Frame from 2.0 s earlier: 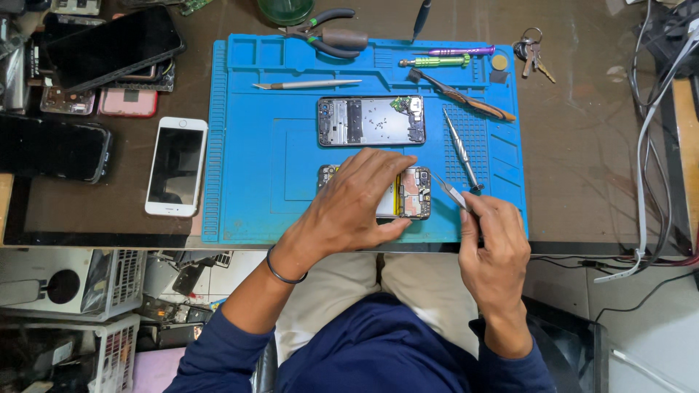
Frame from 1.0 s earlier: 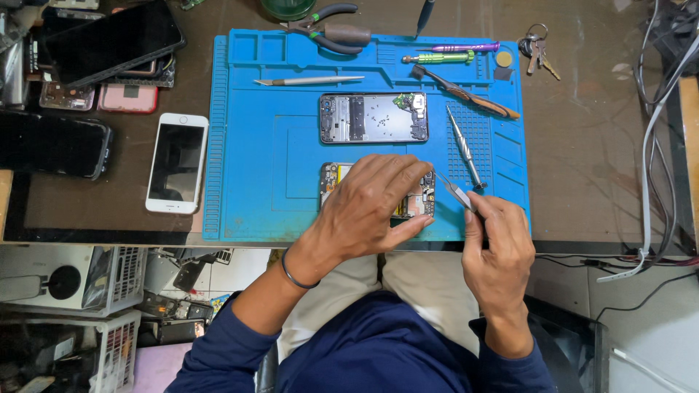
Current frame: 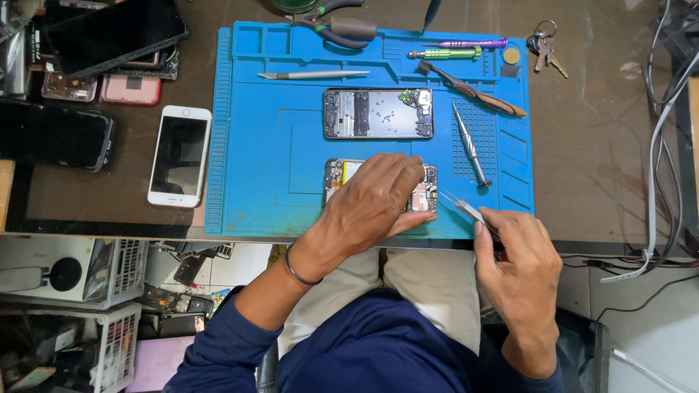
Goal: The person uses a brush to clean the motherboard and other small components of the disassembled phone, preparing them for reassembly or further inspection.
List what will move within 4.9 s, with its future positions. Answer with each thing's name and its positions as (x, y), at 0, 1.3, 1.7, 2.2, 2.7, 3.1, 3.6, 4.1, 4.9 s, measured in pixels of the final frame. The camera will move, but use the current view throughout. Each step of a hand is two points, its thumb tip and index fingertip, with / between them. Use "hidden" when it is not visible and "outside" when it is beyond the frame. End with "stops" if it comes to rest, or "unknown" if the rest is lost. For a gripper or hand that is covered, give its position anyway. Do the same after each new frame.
metal tweezers: (467, 209) (441, 248) (437, 255) stops
left hand: (438, 218)/(420, 183) (434, 221)/(426, 181) (433, 222)/(424, 181) (410, 224)/(414, 193) (413, 220)/(405, 194) (414, 216)/(406, 193) (416, 217)/(407, 194) (408, 220)/(402, 211) (405, 211)/(405, 210)
right hand: (484, 229)/(481, 220) (446, 214)/(436, 217) (444, 221)/(435, 218) (433, 227)/(444, 225) (441, 222)/(448, 228) (440, 220)/(448, 228) (441, 220)/(451, 228) (441, 219)/(443, 221) (436, 224)/(437, 223)

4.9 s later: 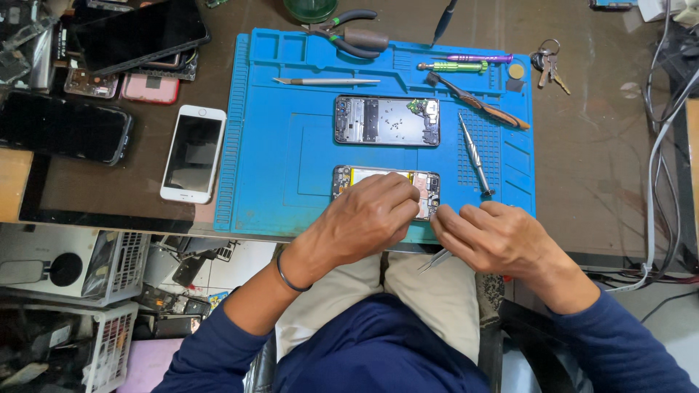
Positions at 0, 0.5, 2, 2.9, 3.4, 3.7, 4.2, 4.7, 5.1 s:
metal tweezers: (438, 259) (438, 259) (437, 260) (432, 253) (414, 227) (400, 220) (425, 153) (427, 131) (520, 88)
phone motherboard with copper shield: (427, 194) (427, 194) (427, 194) (426, 185) (336, 124) (317, 119) (312, 118) (350, 130) (424, 106)
phone frame with battery: (386, 192) (386, 192) (386, 192) (386, 192) (386, 194) (387, 193) (403, 123) (396, 114) (392, 112)
left hand: (410, 217)/(410, 215) (414, 216)/(415, 210) (353, 171)/(367, 165) (423, 199)/(420, 175) (337, 140)/(327, 122) (314, 137)/(307, 118) (308, 137)/(301, 119) (346, 148)/(342, 132) (419, 114)/(420, 97)
right hand: (440, 230)/(441, 229) (441, 231)/(441, 229) (442, 232)/(445, 232) (441, 210)/(445, 223) (393, 213)/(433, 215) (391, 226)/(419, 211) (396, 151)/(437, 143) (409, 126)/(444, 125) (479, 95)/(463, 87)

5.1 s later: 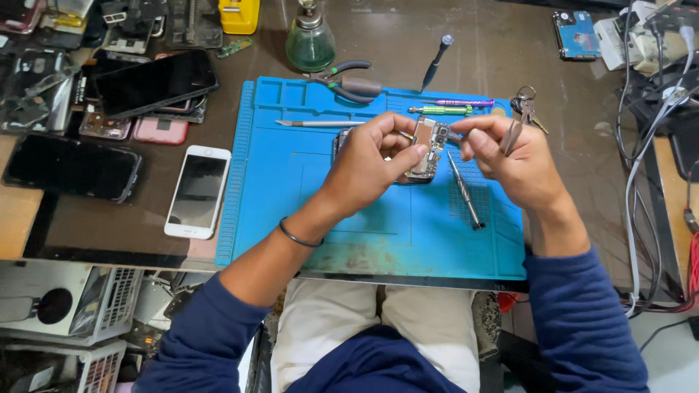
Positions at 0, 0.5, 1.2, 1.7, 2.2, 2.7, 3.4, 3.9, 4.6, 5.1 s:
metal tweezers: (513, 133) (501, 130) (502, 141) (484, 142) (482, 150) (488, 154) (489, 148) (508, 148) (475, 157) (475, 157)
phone motherboard with copper shield: (427, 147) (440, 172) (436, 163) (441, 150) (436, 152) (440, 156) (436, 159) (422, 149) (418, 144) (421, 149)
left hand: (422, 155)/(423, 139) (437, 160)/(446, 140) (425, 155)/(425, 137) (425, 154)/(427, 137) (422, 157)/(416, 137) (430, 158)/(436, 147) (418, 140)/(437, 157) (411, 152)/(415, 136) (414, 146)/(411, 123) (417, 151)/(414, 130)
right hand: (477, 138)/(462, 131) (460, 158)/(464, 164) (461, 170)/(460, 163) (463, 168)/(465, 153) (463, 171)/(475, 160) (465, 172)/(471, 161) (461, 166)/(462, 156) (502, 173)/(505, 161) unknown

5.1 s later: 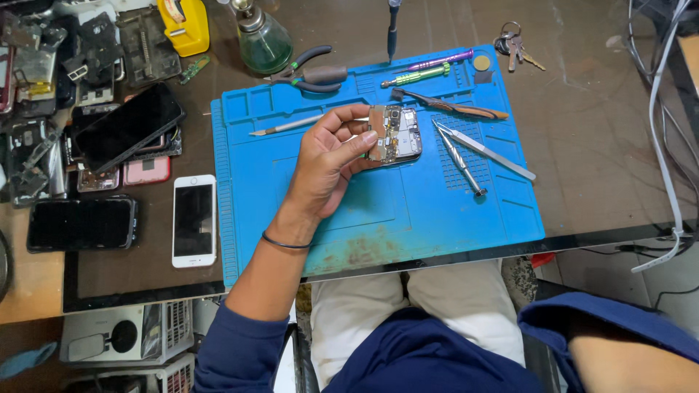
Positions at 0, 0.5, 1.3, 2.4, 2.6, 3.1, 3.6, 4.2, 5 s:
phone motherboard with copper shield: (384, 133) (383, 138) (406, 160) (411, 148) (410, 150) (407, 149) (410, 149) (356, 130) (393, 142)
left hand: (375, 139)/(370, 116) (377, 146)/(380, 123) (398, 165)/(400, 131) (398, 154)/(392, 120) (395, 151)/(395, 125) (392, 154)/(390, 122) (394, 156)/(395, 139) (358, 130)/(357, 121) (394, 156)/(393, 135)

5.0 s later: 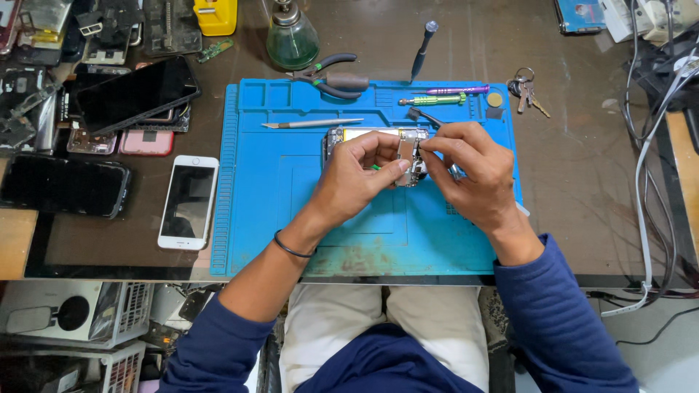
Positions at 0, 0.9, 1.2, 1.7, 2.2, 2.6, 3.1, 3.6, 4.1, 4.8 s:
phone motherboard with copper shield: (411, 157) (416, 152) (417, 153) (410, 146) (414, 150) (412, 147) (408, 151) (401, 140) (405, 145) (407, 146)
left hand: (409, 170)/(411, 150) (415, 172)/(418, 144) (417, 173)/(418, 148) (411, 166)/(411, 142) (414, 171)/(416, 147) (414, 169)/(413, 146) (403, 161)/(403, 140) (399, 154)/(396, 137) (403, 158)/(403, 141) (407, 159)/(402, 142)
right hand: (431, 151)/(424, 151) (427, 148)/(424, 144) (427, 150)/(425, 150) (424, 147)/(420, 144) (421, 151)/(423, 154) (429, 150)/(426, 150) (440, 144)/(437, 143) (422, 150)/(420, 147) (424, 147)/(420, 148) (425, 147)/(421, 155)

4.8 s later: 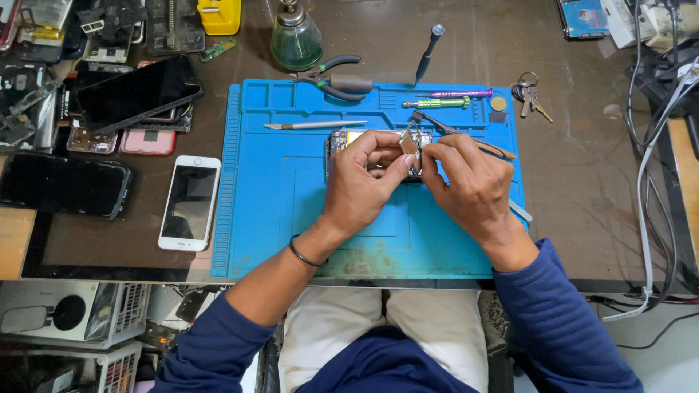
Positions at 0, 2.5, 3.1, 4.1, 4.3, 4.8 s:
phone motherboard with copper shield: (412, 148) (403, 140) (434, 153) (395, 147) (393, 150) (389, 136)
left hand: (412, 162)/(407, 145) (395, 153)/(393, 134) (404, 150)/(415, 144) (399, 163)/(389, 133) (400, 156)/(388, 134) (392, 146)/(375, 142)
right hand: (430, 150)/(426, 158) (592, 295)/(565, 289) (461, 164)/(451, 166) (488, 148)/(492, 148) (482, 145)/(485, 148) (482, 148)/(484, 157)

